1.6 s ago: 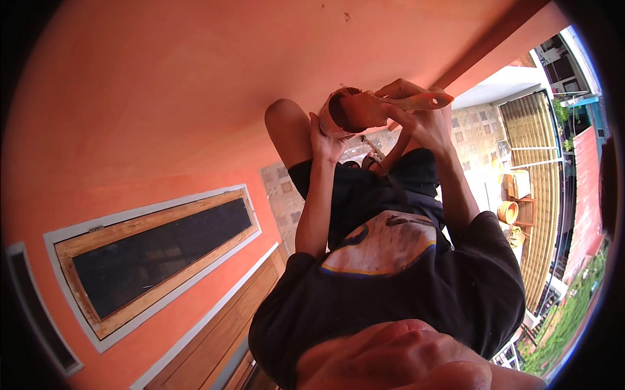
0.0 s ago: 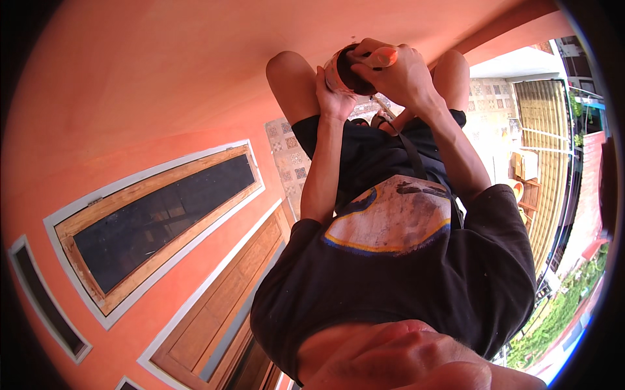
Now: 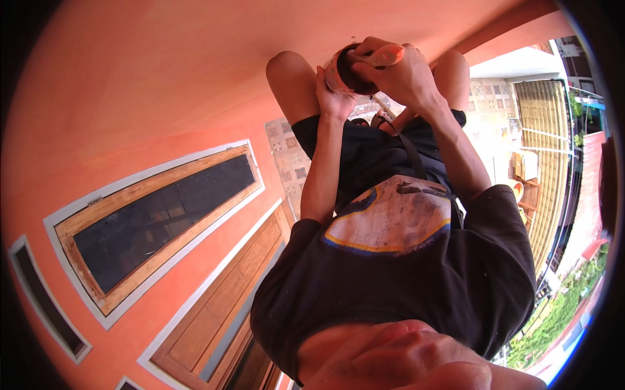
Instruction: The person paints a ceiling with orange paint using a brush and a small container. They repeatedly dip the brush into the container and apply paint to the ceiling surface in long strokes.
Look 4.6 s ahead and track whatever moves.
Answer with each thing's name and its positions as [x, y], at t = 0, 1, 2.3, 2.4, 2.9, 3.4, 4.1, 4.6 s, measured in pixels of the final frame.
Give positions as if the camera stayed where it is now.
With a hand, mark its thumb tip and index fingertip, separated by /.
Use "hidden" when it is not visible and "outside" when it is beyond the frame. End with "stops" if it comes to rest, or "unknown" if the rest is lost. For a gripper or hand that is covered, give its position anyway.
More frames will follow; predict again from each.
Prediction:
small paint cup: [346, 71] [347, 64] [349, 64] [348, 64] [333, 57] [331, 50] [289, 64] [288, 68]
wide wooden-handled paintbrush: [379, 58] [379, 72] [393, 55] [398, 53] [402, 43] [394, 44] [406, 4] outside
left hand: [313, 66]/[344, 49] [308, 61]/[344, 44] [317, 60]/[342, 46] [315, 60]/[339, 48] [304, 59]/[335, 46] [307, 52]/[335, 39] [268, 74]/[297, 53] [266, 78]/[292, 56]
right hand: [358, 63]/[359, 54] [366, 71]/[345, 53] [377, 49]/[377, 49] [382, 43]/[381, 45] [424, 39]/[413, 36] [410, 41]/[403, 39] outside outside

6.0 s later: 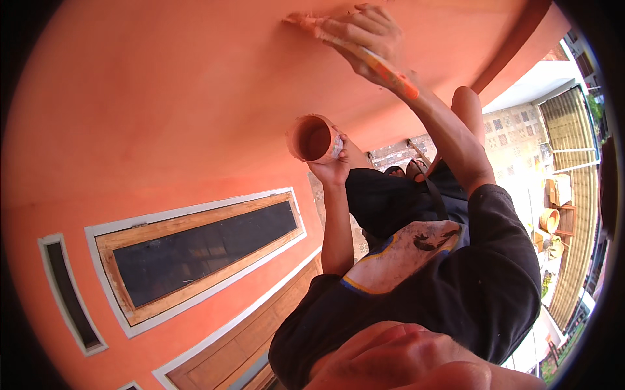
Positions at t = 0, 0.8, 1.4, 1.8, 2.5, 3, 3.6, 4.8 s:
wide wooden-handled paintbrush: [344, 44] [377, 40] [424, 39] [371, 43] [393, 4] [318, 84] [337, 80] [368, 84]
right hand: [331, 42]/[321, 31] [335, 5]/outside outside [357, 46]/[350, 34] outside [316, 74]/[300, 74] [332, 73]/[328, 71] [361, 79]/[356, 72]

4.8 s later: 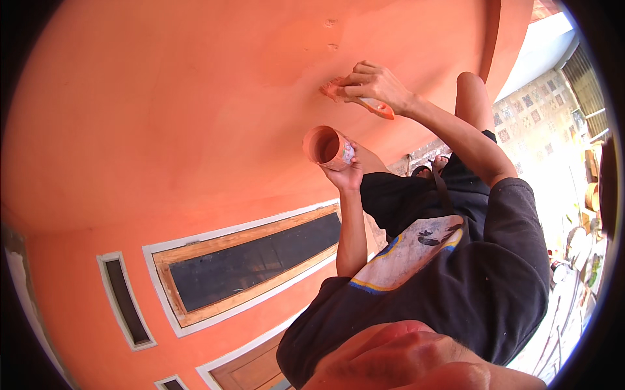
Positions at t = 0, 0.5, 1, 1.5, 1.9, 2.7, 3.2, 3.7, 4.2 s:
wide wooden-handled paintbrush: [355, 97] [355, 77] [394, 43] [420, 34] [356, 104] [346, 36] [342, 114] [419, 118] [426, 129]
right hand: [349, 93]/[341, 89] [354, 73]/[344, 68] [383, 35]/[381, 23] [396, 11]/[402, 4] [356, 103]/[342, 97] [336, 37]/[324, 29] [338, 112]/[327, 109] [408, 119]/[410, 114] [418, 122]/[421, 127]

